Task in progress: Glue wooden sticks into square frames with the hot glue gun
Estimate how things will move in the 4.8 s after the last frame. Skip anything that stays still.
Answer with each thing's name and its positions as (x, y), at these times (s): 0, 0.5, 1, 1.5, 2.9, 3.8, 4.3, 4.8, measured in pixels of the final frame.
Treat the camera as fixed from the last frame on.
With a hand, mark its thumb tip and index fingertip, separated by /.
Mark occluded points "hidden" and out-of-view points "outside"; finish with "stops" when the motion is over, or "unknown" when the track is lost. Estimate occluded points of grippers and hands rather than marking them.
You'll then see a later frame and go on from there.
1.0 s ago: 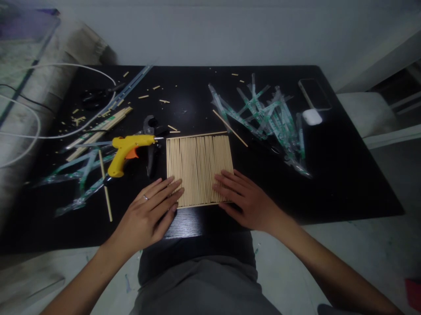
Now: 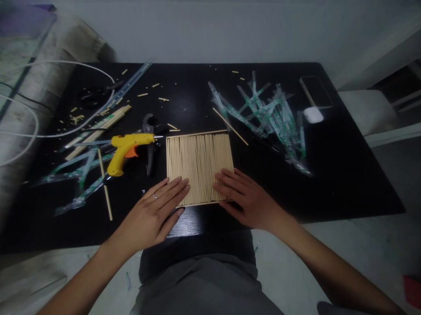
left hand: (179, 209)/(193, 188) (180, 210)/(193, 187) (193, 210)/(191, 171) (200, 202)/(196, 163) (226, 188)/(223, 154) (227, 190)/(225, 153) (224, 188)/(228, 157) (225, 188)/(227, 157)
right hand: (222, 201)/(210, 184) (222, 202)/(210, 184) (222, 202)/(210, 184) (222, 202)/(211, 184) (222, 203)/(215, 177) (226, 152)/(217, 133) (232, 140)/(223, 130) (232, 142)/(222, 133)

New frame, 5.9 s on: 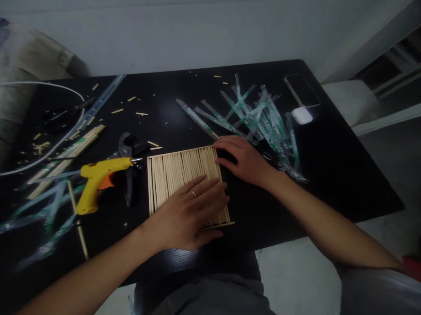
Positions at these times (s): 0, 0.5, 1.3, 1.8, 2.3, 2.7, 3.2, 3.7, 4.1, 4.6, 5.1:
left hand: (220, 231)/(228, 198) (222, 230)/(229, 203) (221, 229)/(228, 201) (217, 225)/(226, 199) (213, 221)/(224, 199) (212, 211)/(223, 199) (210, 206)/(220, 197) (210, 205)/(218, 194) (210, 204)/(215, 178) (212, 207)/(213, 175) (211, 206)/(212, 174)
right hand: (216, 158)/(210, 148) (217, 159)/(209, 148) (216, 159)/(211, 150) (216, 159)/(213, 154) stops

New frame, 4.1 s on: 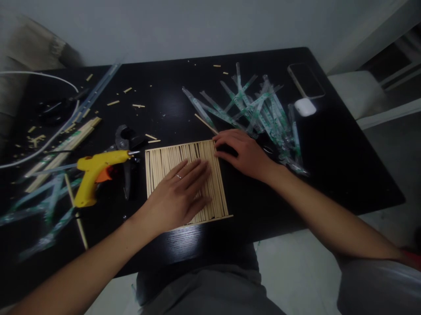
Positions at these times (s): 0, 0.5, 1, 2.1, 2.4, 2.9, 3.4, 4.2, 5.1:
left hand: (209, 197)/(214, 172) (211, 200)/(212, 168) (210, 199)/(211, 168) (215, 213)/(226, 182) (215, 212)/(226, 182) (214, 211)/(226, 183) (217, 213)/(223, 179) (217, 214)/(223, 180) (219, 224)/(226, 190)

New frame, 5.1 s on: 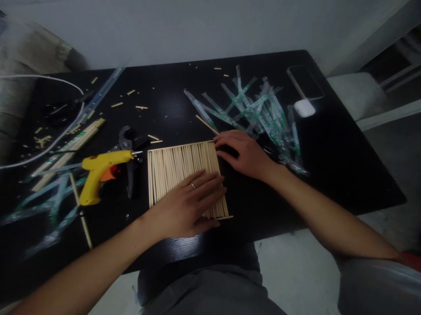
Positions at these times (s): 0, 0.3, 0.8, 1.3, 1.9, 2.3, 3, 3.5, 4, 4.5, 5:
single wooden stick: (222, 178) (222, 178) (222, 178) (222, 178) (222, 178) (223, 178) (228, 176) (258, 190) (293, 218) (325, 200) (234, 208)
right hand: (218, 151)/(214, 149) (218, 152)/(215, 149) (217, 154)/(214, 150) (216, 155)/(212, 146) (227, 145)/(214, 143) (224, 149)/(210, 143) (222, 145)/(225, 138) (240, 207)/(240, 201) (244, 217)/(250, 217) (273, 200)/(283, 203) (235, 216)/(229, 213)

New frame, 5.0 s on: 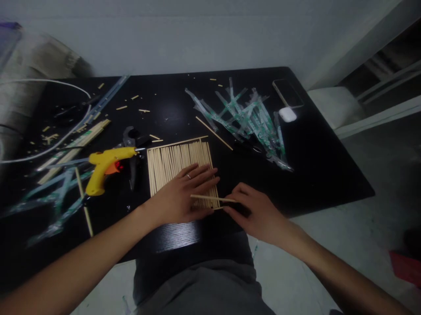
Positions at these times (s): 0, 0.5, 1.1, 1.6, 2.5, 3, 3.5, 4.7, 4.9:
single wooden stick: (227, 200) (216, 205) (219, 211) (251, 176) (267, 152) (230, 173) (222, 171) (221, 177) (221, 177)
left hand: (212, 211)/(220, 179) (213, 214)/(219, 180) (213, 213)/(220, 180) (212, 213)/(220, 180) (202, 187)/(208, 184) (201, 185)/(196, 191) (203, 186)/(190, 195) (147, 199)/(147, 204) (145, 201)/(147, 204)
right hand: (228, 206)/(222, 204) (226, 208)/(228, 210) (229, 204)/(230, 214) (253, 181)/(254, 185) (263, 163)/(264, 159) (229, 173)/(226, 168) (224, 175)/(216, 168) (152, 232)/(145, 201) (151, 232)/(149, 202)

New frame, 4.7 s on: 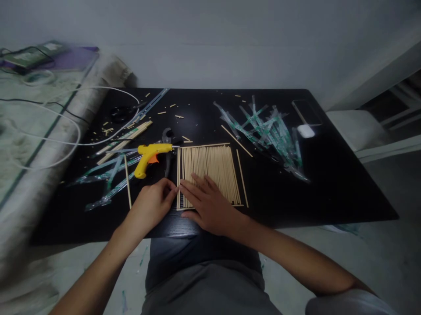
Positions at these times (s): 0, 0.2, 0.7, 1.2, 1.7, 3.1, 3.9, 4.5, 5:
bunch of wooden sticks: (209, 175) (209, 175) (211, 176) (214, 175) (217, 176) (222, 176) (224, 174) (229, 175) (233, 176)
three-sided wooden stick frame: (178, 179) (178, 179) (178, 179) (177, 179) (177, 179) (177, 177) (192, 183) (188, 184) (183, 183)
left hand: (178, 187)/(176, 192) (177, 188)/(176, 192) (178, 188)/(177, 193) (179, 189)/(177, 192) (179, 191)/(177, 194) (185, 188)/(184, 189) (195, 191)/(189, 190) (191, 188)/(180, 193) (184, 184)/(178, 186)
right hand: (180, 215)/(176, 189) (180, 215)/(178, 190) (181, 214)/(175, 197) (195, 199)/(183, 198) (195, 200)/(185, 198) (219, 182)/(212, 179) (203, 190)/(213, 165) (213, 184)/(219, 171) (224, 183)/(223, 173)

